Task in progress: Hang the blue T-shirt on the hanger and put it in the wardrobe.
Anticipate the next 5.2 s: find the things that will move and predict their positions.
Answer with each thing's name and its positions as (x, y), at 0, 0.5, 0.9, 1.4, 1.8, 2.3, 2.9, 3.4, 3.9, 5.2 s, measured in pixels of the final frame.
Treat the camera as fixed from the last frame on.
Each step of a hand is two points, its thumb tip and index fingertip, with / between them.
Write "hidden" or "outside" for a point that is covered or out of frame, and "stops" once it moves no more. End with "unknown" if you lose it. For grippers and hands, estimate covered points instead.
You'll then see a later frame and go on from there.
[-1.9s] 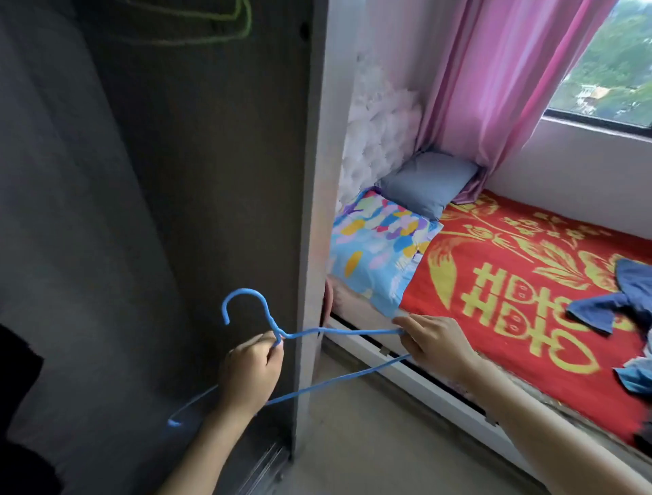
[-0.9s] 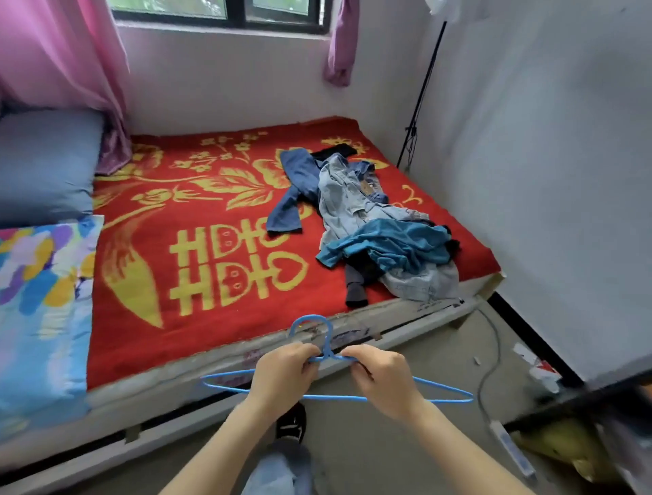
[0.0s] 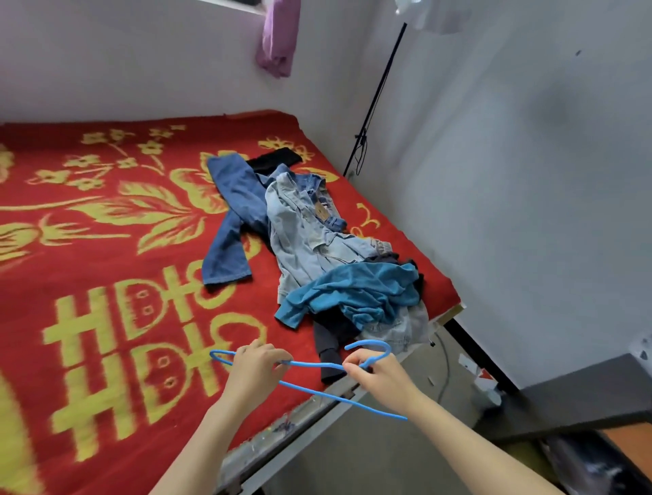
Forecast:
blue hanger: (336, 380) (367, 331) (427, 287) (433, 291) (422, 293) (419, 270) (381, 133) (370, 19) (342, 205) (308, 263)
blue and black T-shirt: (354, 295) (354, 295) (354, 295) (354, 295) (354, 295) (372, 283) (378, 209) (297, 172) (282, 295) (298, 296)
left hand: (283, 380)/(290, 369) (280, 342)/(271, 321) (311, 283)/(300, 273) (333, 263)/(324, 260) (329, 260)/(321, 258) (330, 256)/(323, 256) (302, 219)/(294, 216) (256, 167)/(219, 124) (263, 270)/(254, 270) (330, 230)/(306, 241)
right hand: (345, 365)/(343, 375) (368, 312)/(356, 305) (424, 275)/(416, 269) (421, 269)/(421, 280) (401, 268)/(406, 284) (411, 258)/(413, 262) (382, 142)/(379, 140) (370, 30)/(391, 13) (324, 209)/(329, 213) (301, 274)/(284, 259)

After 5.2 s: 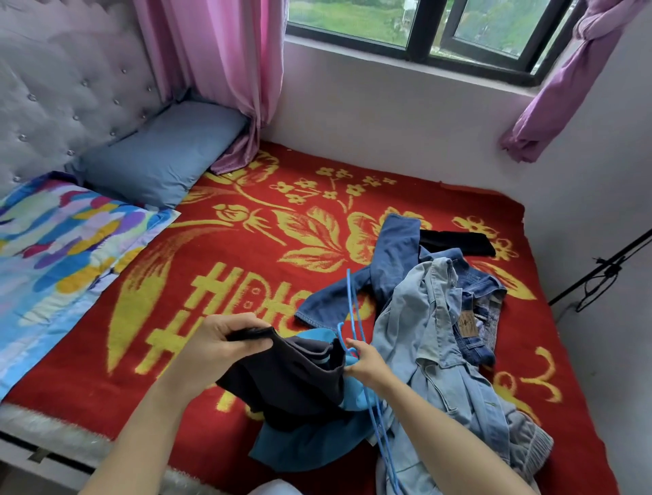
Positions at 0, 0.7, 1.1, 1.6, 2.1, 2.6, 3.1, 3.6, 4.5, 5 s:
blue hanger: (362, 367) (415, 278) (596, 75) (436, 334) (406, 357) (422, 375) (409, 382) (391, 383) (300, 337) (317, 314)
blue and black T-shirt: (306, 393) (305, 352) (355, 222) (323, 357) (314, 390) (318, 397) (316, 399) (313, 403) (303, 392) (303, 372)
left hand: (278, 348)/(278, 339) (232, 262)/(232, 253) (201, 8)/outside (262, 299)/(267, 299) (268, 361)/(271, 365) (269, 377)/(277, 369) (268, 377)/(276, 368) (290, 385)/(296, 372) (290, 335)/(299, 327) (304, 309)/(312, 302)
right hand: (341, 372)/(343, 342) (413, 274)/(413, 270) (616, 38)/(610, 34) (420, 321)/(423, 320) (406, 348)/(393, 334) (426, 339)/(435, 373) (419, 347)/(423, 376) (395, 345)/(401, 374) (371, 294)/(370, 297) (366, 345)/(343, 334)

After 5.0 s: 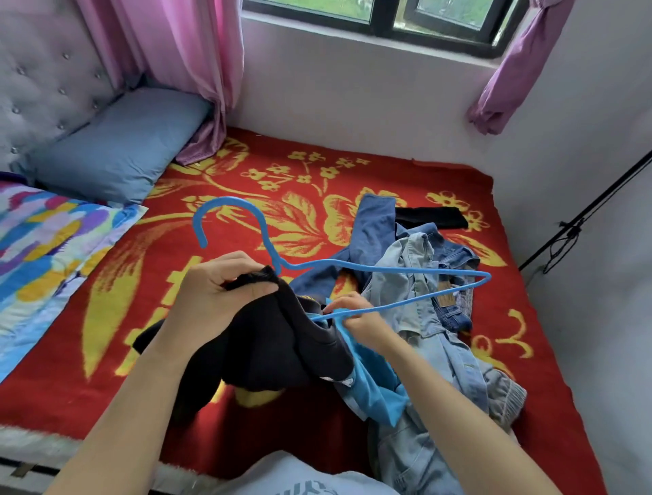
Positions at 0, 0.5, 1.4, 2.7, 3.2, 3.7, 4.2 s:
blue hanger: (290, 291) (220, 298) (274, 278) (243, 250) (134, 295) hidden hidden
blue and black T-shirt: (285, 352) (269, 347) (284, 332) (248, 337) (187, 395) outside hidden
left hand: (278, 288)/(284, 280) (213, 293)/(215, 297) (265, 272)/(263, 257) (122, 290)/(135, 267) outside unknown
right hand: (347, 321)/(324, 313) (422, 315)/(408, 291) (361, 254)/(379, 260) (344, 248)/(329, 245) (229, 259)/(230, 257) outside unknown

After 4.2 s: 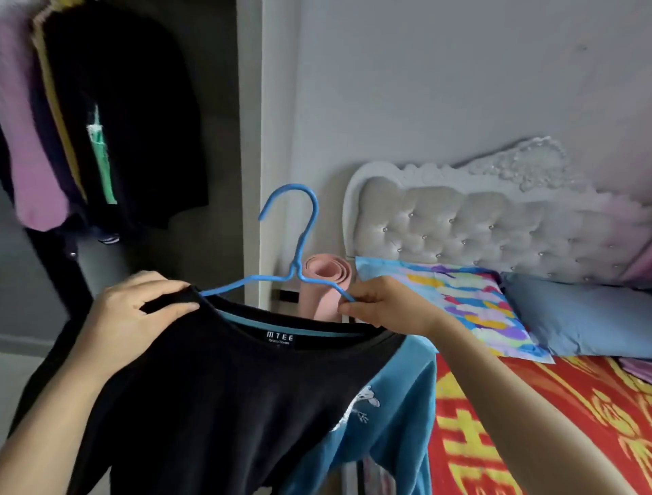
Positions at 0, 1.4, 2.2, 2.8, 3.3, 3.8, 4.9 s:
blue hanger: (290, 299) (183, 146) (125, 24) (121, 13) (113, 12) stops
blue and black T-shirt: (260, 418) (181, 179) (60, 56) (70, 61) (70, 66) (83, 67) (83, 67)
left hand: (200, 306)/(204, 276) (89, 157)/(82, 149) (73, 29)/(70, 14) (60, 30)/(72, 23) (66, 27)/(75, 23) (139, 69)/(147, 67) (153, 80)/(165, 80)
right hand: (339, 304)/(357, 318) (180, 146)/(176, 147) (121, 13)/(114, 20) (116, 3)/(110, 1) (119, 18)/(118, 27) (210, 40)/(220, 36) (249, 46)/(256, 47)

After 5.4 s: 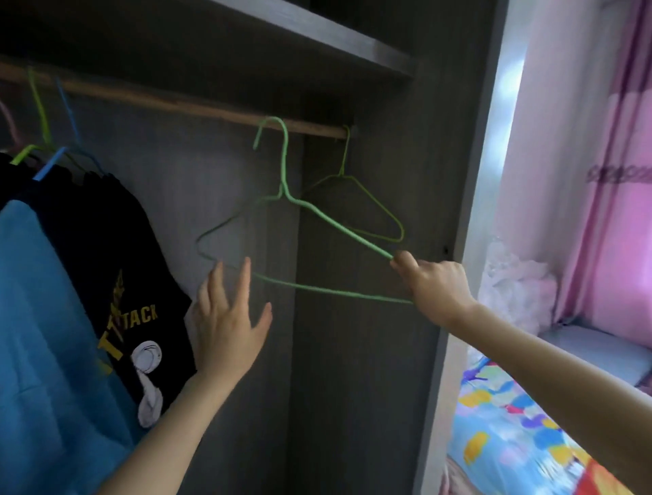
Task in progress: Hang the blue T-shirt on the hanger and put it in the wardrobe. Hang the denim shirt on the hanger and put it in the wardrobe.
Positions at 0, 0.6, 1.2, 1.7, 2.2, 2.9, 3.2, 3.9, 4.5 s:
green hanger: (295, 245) (443, 453) outside outside outside hidden hidden hidden hidden
left hand: (267, 303)/(244, 260) (422, 418)/(423, 408) outside outside outside unknown
right hand: (397, 262)/(406, 261) (631, 451)/(645, 477) outside outside outside unknown

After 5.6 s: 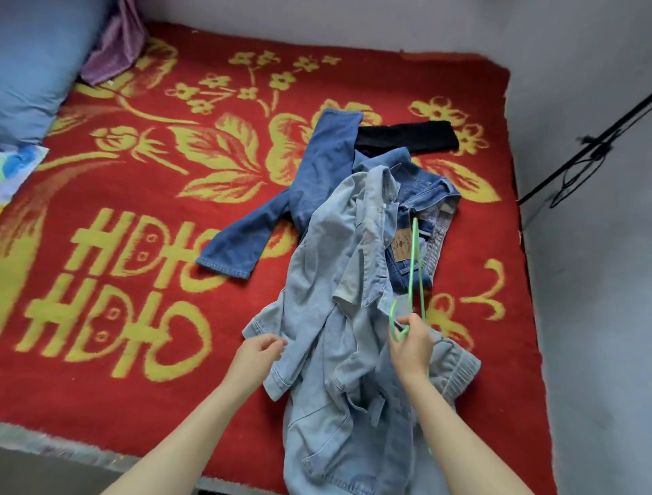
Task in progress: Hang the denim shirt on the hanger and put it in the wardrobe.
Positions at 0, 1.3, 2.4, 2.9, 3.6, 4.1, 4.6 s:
green hanger: (416, 322) (187, 287) (256, 319) (219, 374) (235, 270) (32, 374) (6, 370)
light blue denim shirt: (341, 332) (1, 343) outside outside (92, 384) (58, 392) outside
right hand: (393, 326)/(393, 326) (183, 294)/(168, 313) (227, 295)/(227, 299) (153, 340)/(204, 289) (196, 222)/(194, 198) (15, 317)/outside outside

